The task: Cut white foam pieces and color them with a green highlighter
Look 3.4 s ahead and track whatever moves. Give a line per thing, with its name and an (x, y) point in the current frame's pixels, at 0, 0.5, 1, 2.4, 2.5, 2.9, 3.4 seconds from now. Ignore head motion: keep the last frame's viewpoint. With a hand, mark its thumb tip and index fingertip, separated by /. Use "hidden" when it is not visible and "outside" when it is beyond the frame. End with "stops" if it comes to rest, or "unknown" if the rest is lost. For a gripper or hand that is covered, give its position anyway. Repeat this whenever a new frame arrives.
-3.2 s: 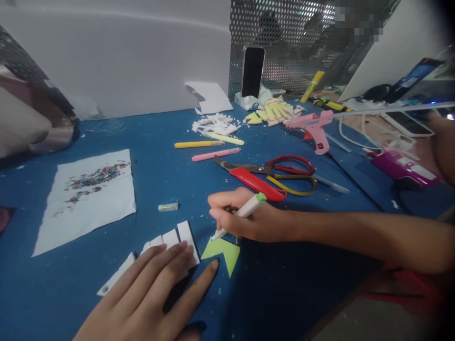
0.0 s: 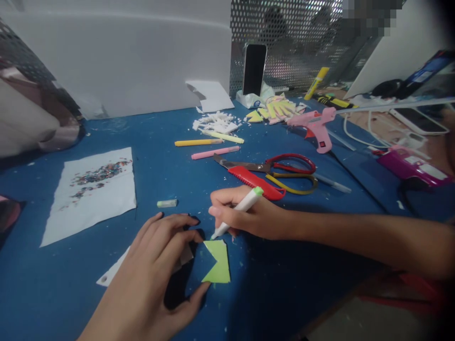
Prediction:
green highlighter with white barrel: (237, 212) (241, 211) (241, 211) (241, 210) (241, 211) (244, 202) (260, 192)
green V-notched foam piece: (219, 261) (219, 262) (218, 261) (219, 261) (219, 261) (219, 262) (213, 224)
left hand: (199, 275)/(203, 245) (199, 276)/(202, 244) (199, 275)/(202, 242) (199, 275)/(202, 244) (200, 274)/(203, 244) (198, 278)/(202, 247) (204, 240)/(191, 218)
right hand: (208, 213)/(230, 231) (210, 207)/(231, 233) (209, 207)/(232, 232) (209, 208)/(232, 232) (210, 208)/(231, 233) (217, 193)/(231, 223) (240, 172)/(239, 205)

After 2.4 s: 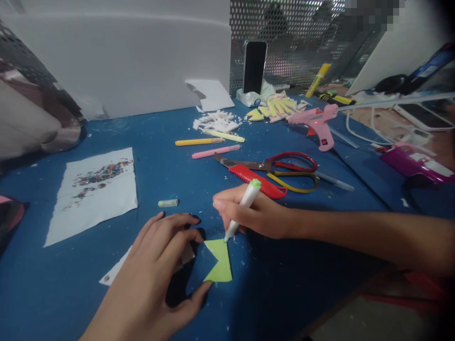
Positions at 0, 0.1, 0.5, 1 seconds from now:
green highlighter with white barrel: (242, 209) (242, 210) (246, 201) (262, 191)
green V-notched foam piece: (220, 260) (220, 260) (221, 261) (214, 223)
left hand: (201, 274)/(204, 243) (202, 273)/(204, 243) (200, 277)/(204, 246) (205, 239)/(193, 217)
right hand: (211, 207)/(233, 231) (211, 207)/(233, 232) (218, 192)/(233, 222) (241, 171)/(240, 204)

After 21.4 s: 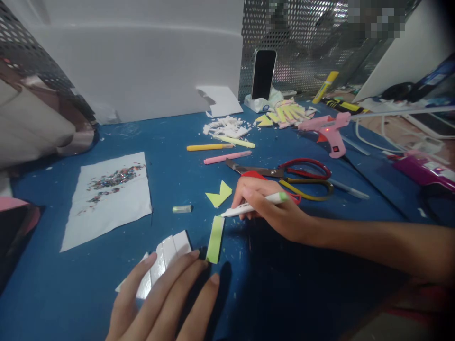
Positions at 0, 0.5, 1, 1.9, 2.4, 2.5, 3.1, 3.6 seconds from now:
green highlighter with white barrel: (255, 206) (252, 210) (253, 212) (262, 226) (256, 217) (259, 237) (259, 235) (257, 226)
rectangular foam strip: hidden hidden (221, 247) (221, 253) (215, 261) stops
right hand: (239, 191)/(241, 213) (236, 199)/(236, 220) (237, 201)/(236, 223) (242, 217)/(244, 238) (239, 207)/(245, 226) (240, 230)/(249, 245) (239, 225)/(249, 244) (238, 217)/(249, 237)

